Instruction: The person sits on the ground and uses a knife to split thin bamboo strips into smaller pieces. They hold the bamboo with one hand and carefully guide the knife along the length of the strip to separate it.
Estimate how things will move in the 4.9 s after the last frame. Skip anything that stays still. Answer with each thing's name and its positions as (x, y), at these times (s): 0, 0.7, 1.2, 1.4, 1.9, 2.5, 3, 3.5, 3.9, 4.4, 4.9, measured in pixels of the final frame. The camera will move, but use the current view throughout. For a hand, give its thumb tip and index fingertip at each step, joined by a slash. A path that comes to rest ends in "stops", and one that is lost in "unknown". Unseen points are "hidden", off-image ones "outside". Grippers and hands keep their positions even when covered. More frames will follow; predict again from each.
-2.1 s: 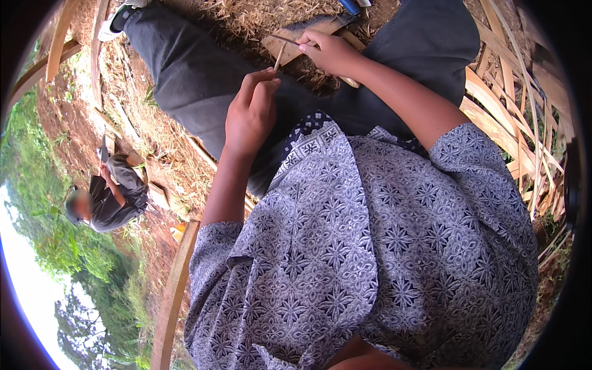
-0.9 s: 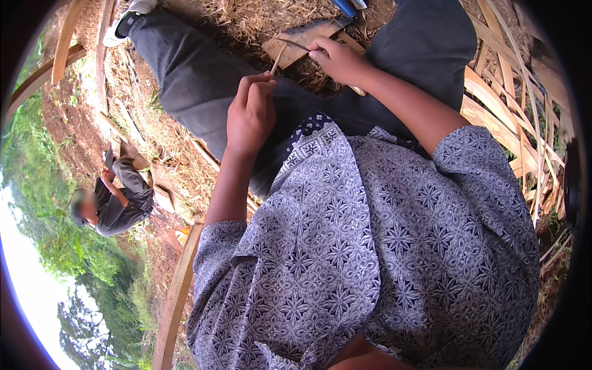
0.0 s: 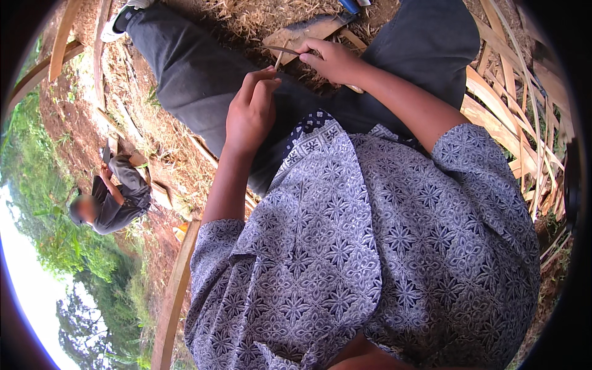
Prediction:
thin bamboo stick: (277, 64) (278, 63) (279, 64) (279, 64) (280, 63) (279, 64) (276, 64) (271, 62) (253, 67) (242, 62) (271, 60)
curved knife with wooden handle: (306, 56) (306, 58) (305, 54) (304, 54) (315, 51) (312, 53) (305, 55) (317, 49) (311, 40) (305, 55) (304, 41)
left hand: (267, 86)/(274, 82) (267, 87)/(275, 83) (267, 88)/(275, 85) (268, 88)/(276, 85) (269, 89)/(276, 85) (265, 88)/(275, 83) (265, 85)/(272, 81) (261, 81)/(266, 77) (243, 71)/(234, 63) (201, 53)/(181, 32) (246, 45)/(246, 26)
right hand: (301, 61)/(302, 57) (300, 58)/(298, 54) (300, 56)/(297, 51) (299, 57)/(296, 51) (309, 52)/(307, 47) (305, 52)/(305, 46) (300, 58)/(299, 53) (311, 50)/(312, 46) (291, 50)/(297, 42) (289, 74)/(292, 79) (270, 67)/(255, 47)

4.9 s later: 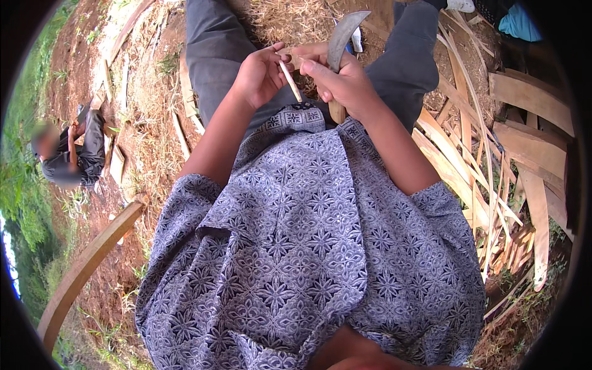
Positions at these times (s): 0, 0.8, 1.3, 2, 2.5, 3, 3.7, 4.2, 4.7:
thin bamboo stick: (289, 78) (280, 42) (277, 54) (280, 60) (272, 61) (274, 60) (277, 60) (272, 59) (271, 58)
curved knife with wooden handle: (334, 61) (303, 40) (323, 70) (311, 77) (295, 76) (285, 78) (281, 77) (293, 82) (282, 79)
left hand: (279, 56)/(284, 43) (283, 40)/(283, 28) (267, 55)/(263, 53) (266, 60)/(260, 66) (259, 61)/(257, 67) (263, 63)/(262, 65) (267, 62)/(264, 67) (258, 57)/(255, 66) (259, 55)/(255, 64)
right hand: (304, 67)/(297, 52) (282, 58)/(294, 53) (316, 55)/(317, 46) (307, 68)/(304, 63) (293, 69)/(288, 65) (282, 72)/(280, 72) (278, 71)/(277, 71) (288, 76)/(288, 77) (278, 72)/(278, 72)

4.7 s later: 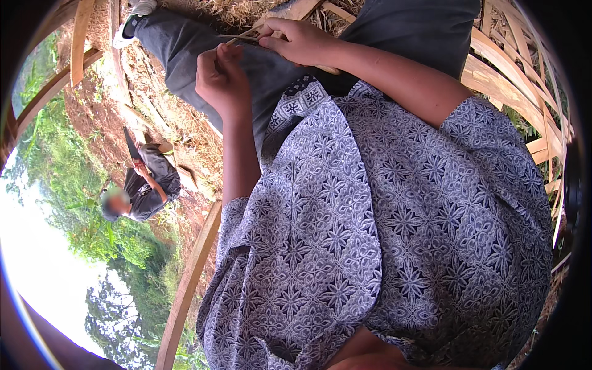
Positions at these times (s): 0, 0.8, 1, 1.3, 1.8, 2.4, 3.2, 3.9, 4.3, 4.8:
thin bamboo stick: (239, 38) (239, 38) (239, 37) (240, 39) (236, 40) (243, 42) (241, 48) (238, 60) (242, 54) (236, 51)
curved knife with wooden handle: (270, 44) (274, 44) (295, 37) (271, 44) (297, 39) (298, 41) (296, 39) (310, 47) (283, 53) (309, 37)
left hand: (223, 45)/(227, 54) (223, 47)/(227, 54) (223, 46)/(226, 54) (227, 46)/(230, 53) (219, 50)/(224, 55) (232, 49)/(233, 50) (230, 59)/(231, 61) (227, 71)/(229, 71) (228, 66)/(229, 67) (219, 64)/(221, 69)
right hand: (260, 43)/(262, 40) (266, 42)/(265, 37) (284, 34)/(288, 35) (263, 45)/(267, 43) (283, 38)/(287, 38) (287, 39)/(291, 38) (286, 39)/(289, 38) (297, 44)/(302, 42) (273, 54)/(277, 50) (299, 35)/(305, 31)

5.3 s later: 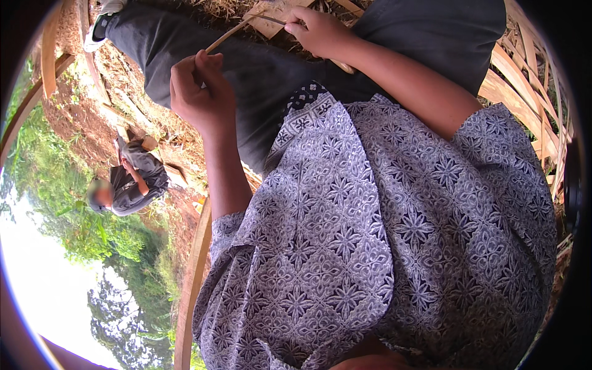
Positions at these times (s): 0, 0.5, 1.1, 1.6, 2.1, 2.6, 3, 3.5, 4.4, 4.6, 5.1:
curved knife with wooden handle: (295, 29) (269, 39) (270, 41) (287, 25) (295, 25) (291, 22) (291, 24) (284, 28) (265, 29) (281, 27) (272, 31)
left hand: (203, 51)/(204, 59) (203, 51)/(207, 60) (210, 48)/(213, 56) (199, 40)/(204, 52) (206, 38)/(206, 49) (210, 34)/(211, 44) (209, 35)/(212, 41) (201, 41)/(206, 45) (191, 42)/(197, 49) stops
right hand: (281, 26)/(286, 21) (259, 40)/(264, 36) (263, 40)/(268, 38) (269, 17)/(275, 18) (283, 19)/(290, 18) (276, 18)/(281, 17) (277, 18)/(281, 16) (271, 22)/(274, 17) (259, 25)/(261, 19) (268, 22)/(266, 16) (264, 24)/(268, 21)

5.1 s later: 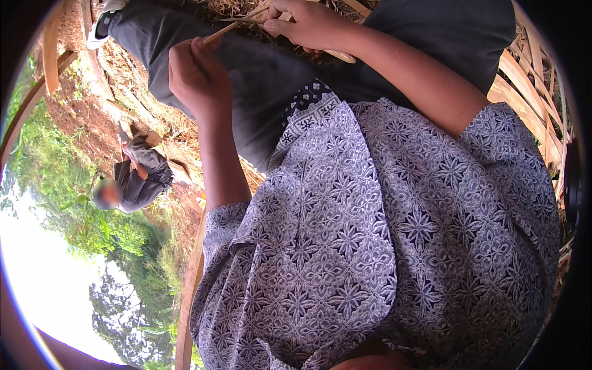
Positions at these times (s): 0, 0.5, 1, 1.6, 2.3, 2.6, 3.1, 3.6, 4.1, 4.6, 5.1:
curved knife with wooden handle: (278, 26) (273, 27) (276, 28) (273, 27) (281, 28) (276, 31) (271, 33) (274, 30) (295, 28) (280, 34) (284, 26)
right hand: (270, 20)/(273, 16) (262, 24)/(267, 21) (263, 24)/(268, 18) (262, 25)/(265, 18) (271, 24)/(277, 21) (266, 29)/(270, 26) (262, 29)/(266, 26) (267, 31)/(271, 29) (279, 27)/(283, 24) (267, 34)/(273, 31) (272, 25)/(276, 24)

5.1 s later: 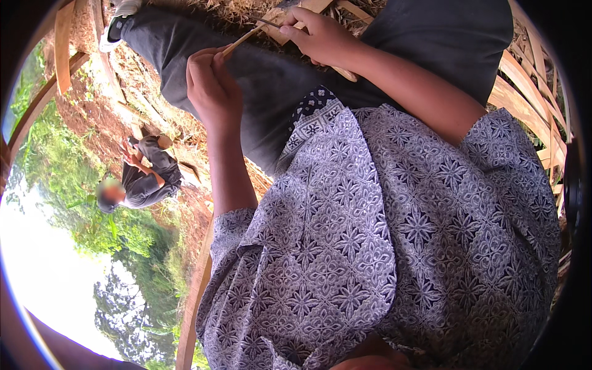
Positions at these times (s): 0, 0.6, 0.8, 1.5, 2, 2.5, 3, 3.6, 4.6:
curved knife with wooden handle: (293, 33) (290, 34) (284, 41) (288, 38) (270, 51) (292, 36) (280, 47) (284, 45) (301, 41)
right hand: (283, 32)/(286, 30) (281, 33)/(284, 32) (275, 41)/(280, 38) (281, 34)/(284, 32) (262, 51)/(265, 44) (283, 38)/(286, 36) (275, 42)/(278, 36) (277, 44)/(280, 38) (288, 36)/(292, 33)

